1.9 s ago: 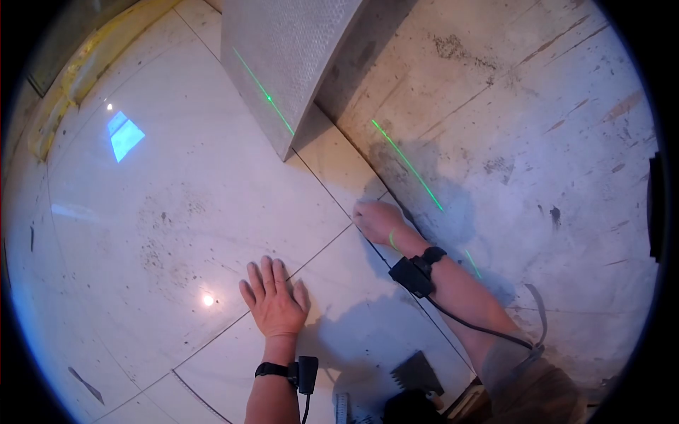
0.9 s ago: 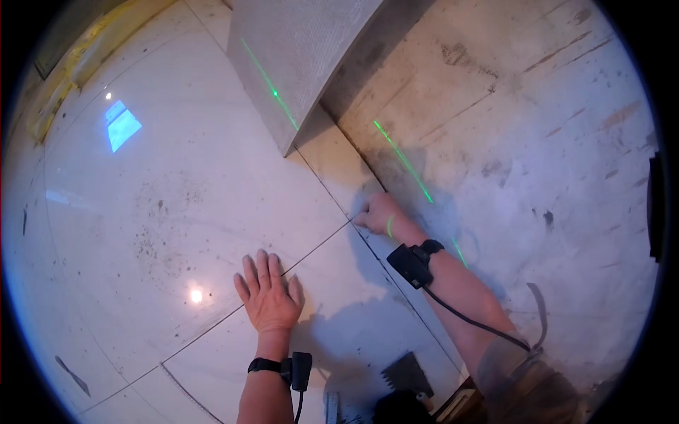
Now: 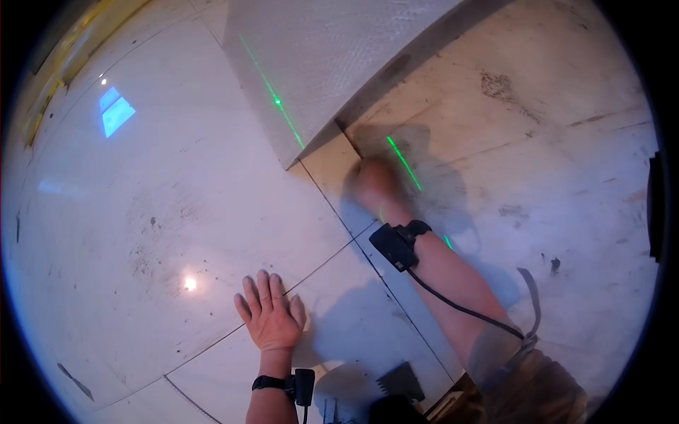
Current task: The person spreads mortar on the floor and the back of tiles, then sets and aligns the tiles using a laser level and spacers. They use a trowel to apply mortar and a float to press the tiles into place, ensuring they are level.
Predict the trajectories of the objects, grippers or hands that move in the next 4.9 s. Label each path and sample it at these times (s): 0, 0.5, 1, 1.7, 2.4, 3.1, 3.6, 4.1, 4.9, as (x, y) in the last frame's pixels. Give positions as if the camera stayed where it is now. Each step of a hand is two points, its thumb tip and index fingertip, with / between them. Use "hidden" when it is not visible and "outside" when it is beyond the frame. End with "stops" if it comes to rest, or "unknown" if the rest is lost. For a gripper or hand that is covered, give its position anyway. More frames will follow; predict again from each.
right hand: (357, 174)/(362, 177) (361, 239)/(361, 241) (359, 237)/(358, 242) (362, 256)/(360, 244) (366, 261)/(363, 253) (373, 248)/(376, 248) (357, 237)/(362, 240) (359, 235)/(362, 235) (359, 237)/(364, 241)

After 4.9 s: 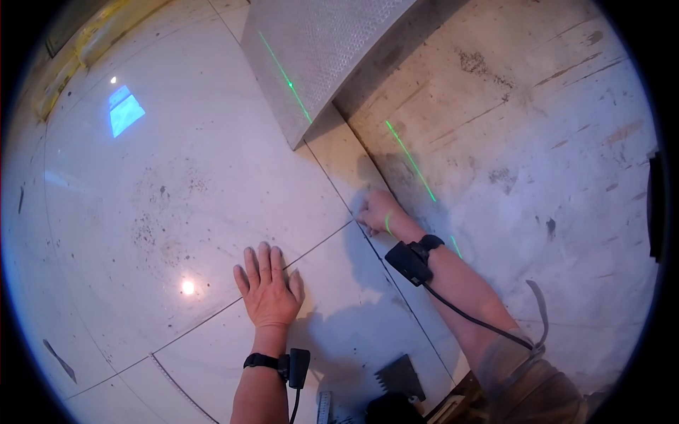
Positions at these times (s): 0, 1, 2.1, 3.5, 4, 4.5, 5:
right hand: (360, 218)/(364, 222) (360, 217)/(364, 217) (355, 222)/(359, 226) (355, 221)/(357, 223) (357, 222)/(358, 222) (358, 220)/(359, 221) (462, 356)/(463, 364)

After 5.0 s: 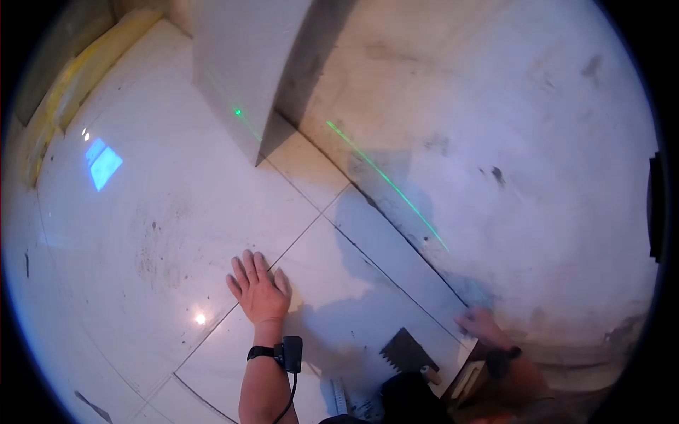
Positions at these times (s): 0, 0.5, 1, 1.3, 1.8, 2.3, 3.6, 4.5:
rectangular plastering float with dark handle: hidden (466, 378) (466, 378) (465, 379) (483, 370) (481, 362) (478, 352) (481, 381)
left hand: (278, 273)/(256, 255) (280, 280)/(261, 261) (342, 363)/(329, 346) (419, 351)/(418, 328) (437, 330)/(438, 303) (434, 329)/(438, 299) (428, 327)/(434, 297) (452, 361)/(466, 337)
right hand: (457, 320)/(461, 327) (483, 403)/(487, 402) (463, 401)/(462, 400) (459, 402)/(454, 404) (484, 389)/(485, 390) (491, 376)/(494, 375) (487, 369)/(488, 369) (475, 399)/(469, 406)

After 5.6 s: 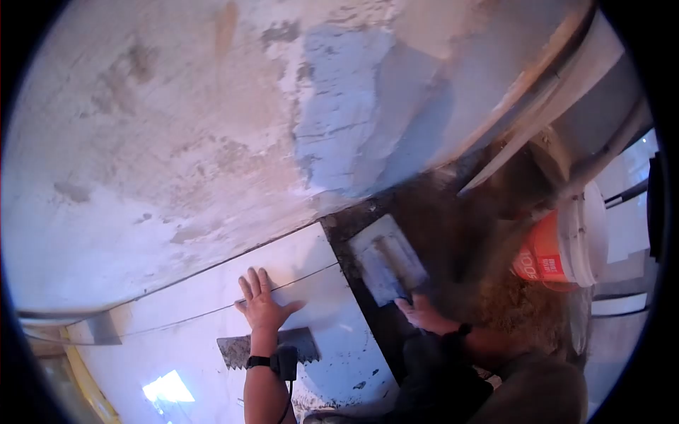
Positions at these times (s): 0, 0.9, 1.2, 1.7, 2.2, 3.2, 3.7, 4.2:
rectangular plastering float with dark handle: (387, 260) (399, 244) (384, 244) (379, 254) (371, 239) (408, 268) (323, 243) (314, 243)
right hand: (398, 302)/(406, 312) (401, 293)/(409, 303) (396, 287)/(402, 297) (398, 291)/(407, 295) (338, 274)/(324, 253) (432, 306)/(444, 296) (361, 265)/(368, 252) (346, 261)/(347, 245)

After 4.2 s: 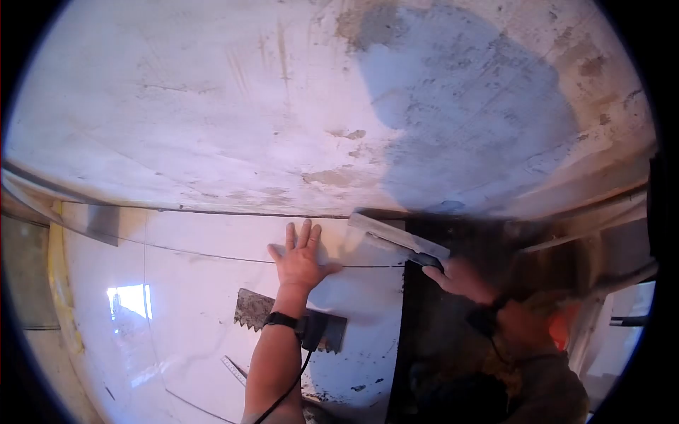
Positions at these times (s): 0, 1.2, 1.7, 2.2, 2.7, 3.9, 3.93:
rectangular plastering float with dark handle: (399, 240) (458, 288) (258, 225) (181, 230) (190, 227) hidden hidden
right hand: (428, 269)/(429, 255) (467, 325)/(471, 309) (290, 305)/(303, 302) (194, 274)/(212, 278) (200, 266)/(219, 269) (489, 351)/(495, 340) (486, 352)/(492, 343)

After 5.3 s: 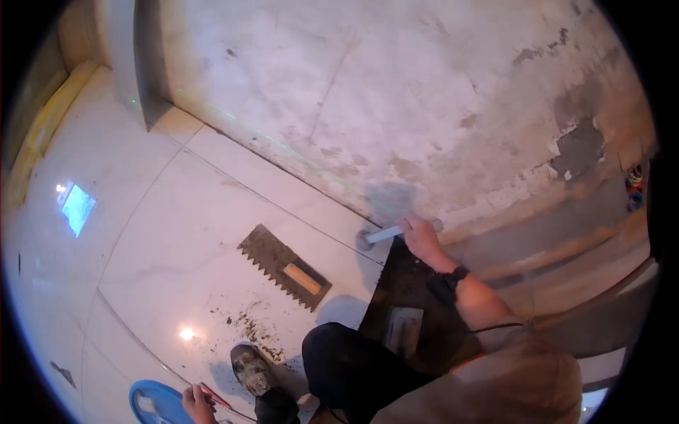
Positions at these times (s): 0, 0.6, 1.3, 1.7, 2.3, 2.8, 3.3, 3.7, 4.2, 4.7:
left hand: (195, 385)/(202, 388) outside outside outside outside outside outside outside (178, 374)/(182, 381) (351, 242)/(350, 223)
right hand: (398, 223)/(402, 226) (404, 217)/(410, 220) (407, 220)/(412, 222) (412, 226)/(416, 226) (401, 221)/(406, 225) (402, 220)/(407, 223) (401, 222)/(409, 224) (401, 223)/(409, 224) (411, 350)/(417, 352) (401, 358)/(392, 366)

